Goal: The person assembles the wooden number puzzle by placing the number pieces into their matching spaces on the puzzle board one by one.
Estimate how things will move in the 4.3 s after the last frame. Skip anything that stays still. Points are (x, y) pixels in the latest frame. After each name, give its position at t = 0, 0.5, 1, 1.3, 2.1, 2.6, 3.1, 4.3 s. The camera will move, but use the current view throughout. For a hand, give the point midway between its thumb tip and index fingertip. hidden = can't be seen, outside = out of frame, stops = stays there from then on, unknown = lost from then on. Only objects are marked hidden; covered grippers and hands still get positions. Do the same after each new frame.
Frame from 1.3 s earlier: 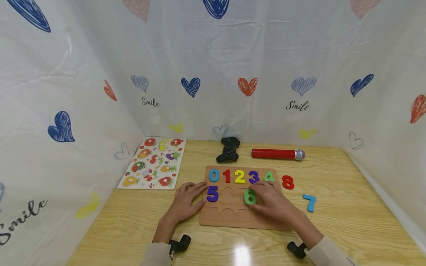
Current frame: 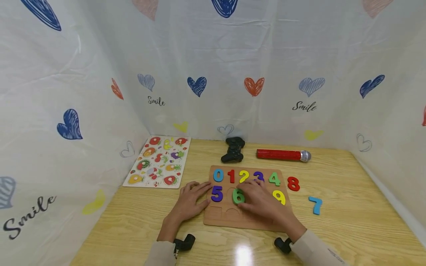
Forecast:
right hand: (235, 199) (230, 197) (230, 195) (230, 195) (254, 195) (269, 197) (281, 200) (302, 203)

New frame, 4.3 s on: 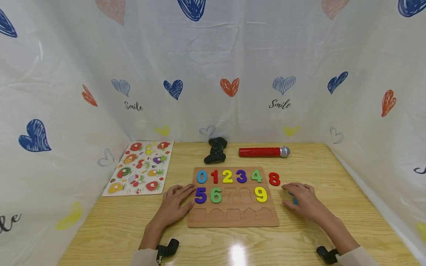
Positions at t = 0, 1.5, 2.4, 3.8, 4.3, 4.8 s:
blue number 7 piece: (295, 199) (293, 196) (282, 194) (265, 192) (259, 192) (254, 193)
right hand: (282, 197) (289, 200) (278, 198) (261, 197) (255, 197) (249, 197)

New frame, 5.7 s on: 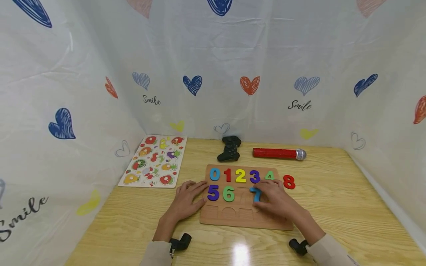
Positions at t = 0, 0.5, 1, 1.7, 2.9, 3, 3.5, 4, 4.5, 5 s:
blue number 7 piece: (257, 194) (251, 192) (246, 192) stops
right hand: (251, 198) (246, 196) (241, 197) (242, 194) (277, 190) (279, 189) (283, 187) (287, 184) stops

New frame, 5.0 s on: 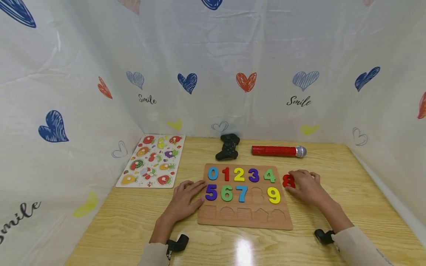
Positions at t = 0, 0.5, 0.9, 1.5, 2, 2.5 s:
red number 8 piece: (289, 181) (287, 183) (282, 184) (276, 188) (270, 190) (265, 192)
right hand: (288, 182) (287, 184) (280, 186) (273, 190) (267, 193) (262, 194)

